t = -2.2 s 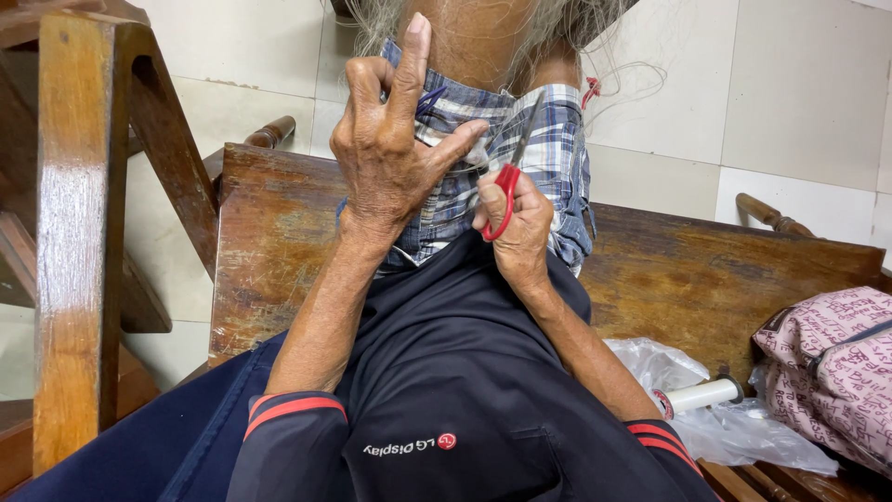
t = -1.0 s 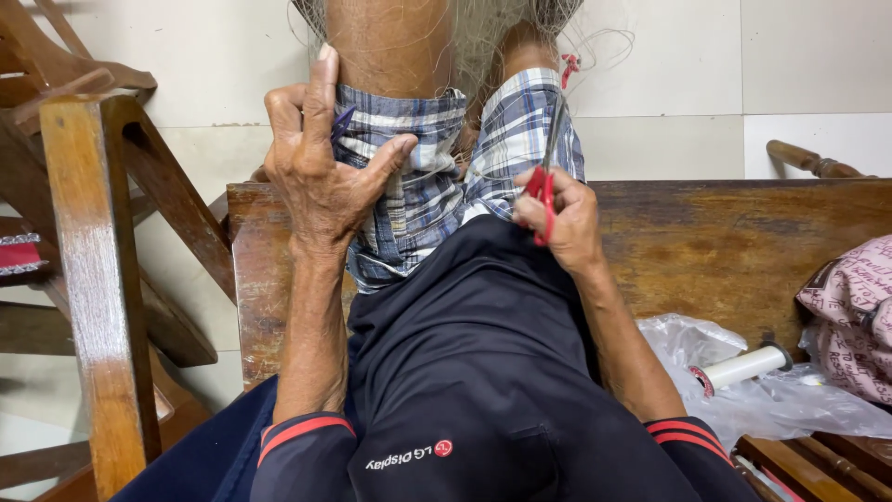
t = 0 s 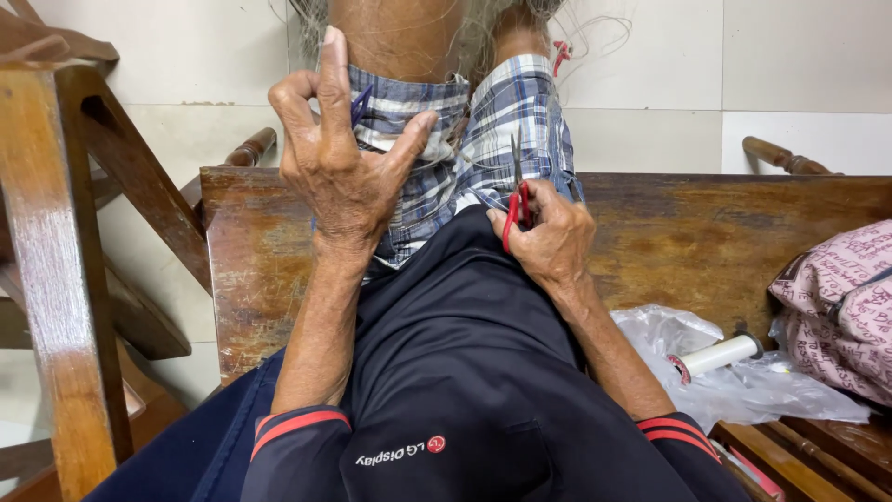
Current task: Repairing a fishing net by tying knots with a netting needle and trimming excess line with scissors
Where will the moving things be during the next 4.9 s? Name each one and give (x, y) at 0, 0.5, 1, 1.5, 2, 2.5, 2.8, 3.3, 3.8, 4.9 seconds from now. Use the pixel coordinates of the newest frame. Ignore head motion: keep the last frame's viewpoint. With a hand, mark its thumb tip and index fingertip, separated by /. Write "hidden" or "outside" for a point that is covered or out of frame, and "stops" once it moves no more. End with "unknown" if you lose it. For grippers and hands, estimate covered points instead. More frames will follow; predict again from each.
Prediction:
red-handled scissors: (520, 192) (531, 144) (525, 134) (526, 126) (534, 223) (546, 196) (541, 191) (541, 177) (507, 216) (467, 203)
purple netting needle: (358, 106) (358, 101) (356, 100) (348, 101) (347, 106) (311, 86) (288, 82) (311, 95) (328, 104) (352, 109)
left hand: (435, 105)/(329, 38) (433, 99)/(324, 34) (429, 97)/(321, 31) (424, 101)/(320, 32) (424, 102)/(323, 34) (401, 99)/(297, 11) (369, 76)/(281, 8) (381, 87)/(313, 18) (392, 99)/(353, 43) (410, 100)/(370, 45)
right hand: (494, 214)/(520, 192) (525, 141)/(553, 141) (524, 129)/(541, 121) (533, 114)/(544, 109) (502, 239)/(513, 206) (508, 229)/(518, 188) (500, 220)/(511, 182) (500, 201)/(506, 164) (473, 242)/(479, 216) (459, 206)/(435, 205)

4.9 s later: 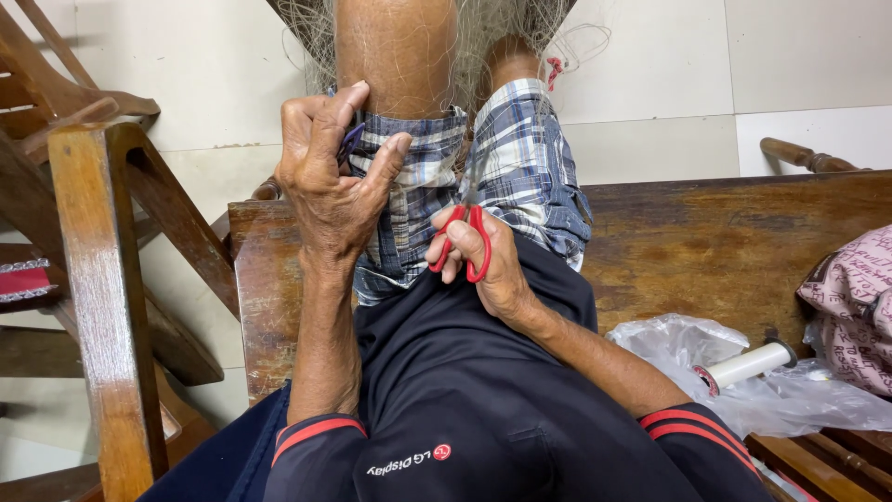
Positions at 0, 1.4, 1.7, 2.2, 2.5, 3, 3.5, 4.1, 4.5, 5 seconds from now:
red-handled scissors: (464, 220) (460, 202) (459, 202) (457, 197) (455, 198) (453, 196) (456, 195) (456, 194) (456, 194) (482, 198)
right hand: (454, 223)/(435, 224) (444, 198)/(431, 203) (442, 198)/(432, 203) (436, 197)/(434, 206) (432, 196)/(433, 209) (431, 192)/(433, 204) (433, 192)/(433, 203) (434, 190)/(434, 204) (435, 189)/(434, 204) (456, 201)/(452, 217)

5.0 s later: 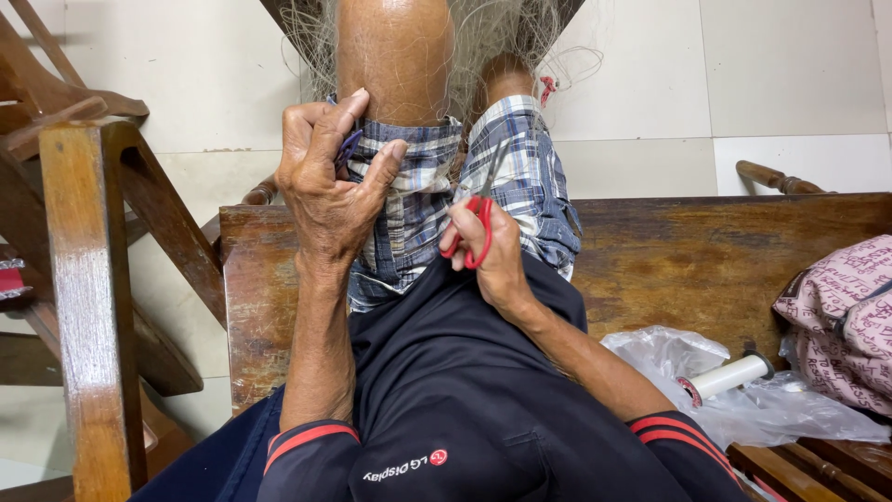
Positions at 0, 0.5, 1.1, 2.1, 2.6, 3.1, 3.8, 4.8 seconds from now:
red-handled scissors: (481, 206) (648, 241) (526, 226) (495, 212) (490, 212) (507, 217) (477, 214) (475, 212)
purple netting needle: (347, 146) (260, 194) (358, 240) (388, 247) (386, 246) (379, 242) stops
left hand: (398, 136)/(360, 93) (301, 160)/(257, 127) (391, 215)/(383, 203) (416, 224)/(411, 216) (415, 224)/(412, 216) (409, 221)/(408, 212) stops
right hand: (455, 208)/(450, 224) (627, 244)/(648, 251) (502, 244)/(520, 224) (471, 225)/(487, 208) (467, 225)/(484, 210) (484, 231)/(497, 216) (454, 231)/(477, 214) (451, 224)/(472, 210)

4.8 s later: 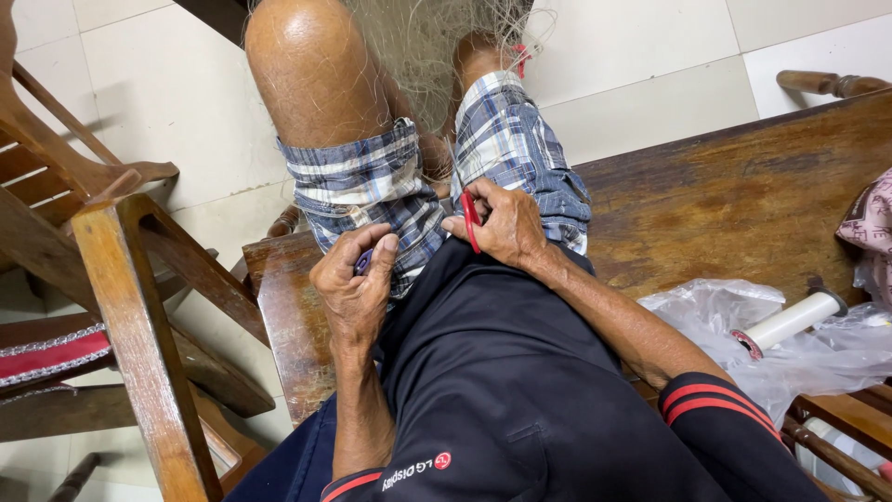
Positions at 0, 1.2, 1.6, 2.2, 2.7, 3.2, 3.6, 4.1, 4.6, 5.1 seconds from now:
red-handled scissors: (468, 206) (559, 187) (679, 211) (503, 204) (469, 171) (454, 190) (480, 209) (533, 194) (469, 226) (452, 230)
purple netting needle: (364, 261) (362, 261) (330, 276) (287, 214) (242, 232) (174, 266) (240, 214) (228, 263) (277, 303) (348, 220)
translucent fishing net: (421, 45) (421, 45) (421, 45) (421, 45) (419, 48) (422, 48) (451, 33) (446, 38) (426, 45) (431, 40)
left hand: (390, 234)/(386, 225) (388, 234)/(385, 226) (354, 247)/(353, 240) (338, 186)/(267, 174) (261, 196)/(253, 205) (194, 233)/(161, 228) (253, 210)/(230, 184) (260, 248)/(249, 219) (304, 255)/(295, 249) (369, 186)/(343, 163)
right hand: (446, 224)/(466, 205) (525, 186)/(541, 180) (651, 220)/(691, 216) (485, 231)/(493, 206) (439, 208)/(445, 169) (418, 235)/(424, 177) (441, 251)/(451, 196) (495, 254)/(496, 187) (476, 273)/(452, 248) (471, 275)/(445, 260)

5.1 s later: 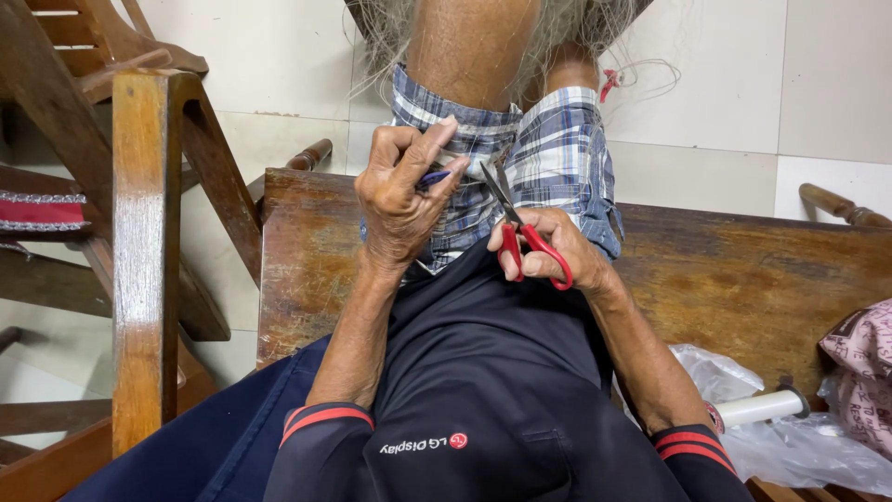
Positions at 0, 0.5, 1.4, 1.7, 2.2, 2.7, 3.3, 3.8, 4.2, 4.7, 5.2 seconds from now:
red-handled scissors: (516, 223) (499, 211) (499, 205) (495, 202) (489, 200) (486, 198) (485, 188) (487, 188) (488, 192) (501, 204) (642, 225)
purple netting needle: (432, 179) (412, 171) (405, 169) (405, 168) (405, 169) (404, 169) (403, 168) (403, 167) (403, 167) (403, 167) (393, 156)
translucent fishing net: (564, 33) (555, 29) (550, 30) (551, 27) (552, 26) (552, 25) (552, 20) stops
left hand: (463, 152)/(452, 120) (456, 154)/(438, 113) (448, 153)/(429, 110) (449, 150)/(430, 108) (448, 151)/(428, 107) (448, 152)/(429, 109) (446, 150)/(427, 108) (447, 150)/(428, 108) (447, 150)/(428, 108) (446, 152)/(425, 109) (454, 179)/(388, 87)
right hand: (524, 272)/(494, 250) (530, 254)/(492, 240) (535, 242)/(491, 233) (532, 236)/(489, 229) (528, 232)/(484, 227) (524, 230)/(484, 222) (516, 222)/(475, 217) (514, 220)/(475, 216) (515, 224)/(484, 219) (536, 246)/(490, 233) (621, 229)/(641, 223)

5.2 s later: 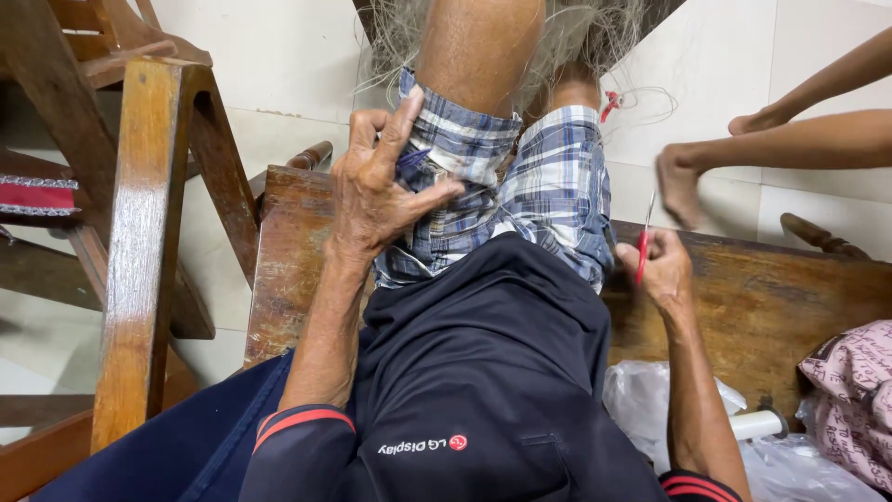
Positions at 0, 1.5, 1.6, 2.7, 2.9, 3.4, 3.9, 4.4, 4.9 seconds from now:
red-handled scissors: (644, 241) (667, 316) (667, 319) stops
purple netting needle: (411, 160) (463, 225) (460, 223) (436, 224) (446, 222) (459, 229) (472, 165) (377, 149) (324, 119)
translucent fishing net: (569, 39) (558, 46) (561, 46) (553, 49) (556, 40) (563, 32) (583, 26) (586, 48) (587, 46)
left hand: (467, 186)/(412, 93) (487, 221)/(479, 183) (486, 218)/(480, 182) (463, 213)/(475, 202) (477, 214)/(476, 191) (493, 222)/(503, 218) (502, 151)/(520, 150) (379, 106)/(404, 120) (320, 62)/(352, 71)
right hand: (620, 246)/(638, 241) (647, 334)/(668, 338) (647, 337)/(665, 338) (552, 194)/(541, 196) (641, 210)/(618, 209) (739, 242)/(712, 246) (799, 221)/(775, 229) (669, 199)/(642, 206) (653, 169)/(628, 165)

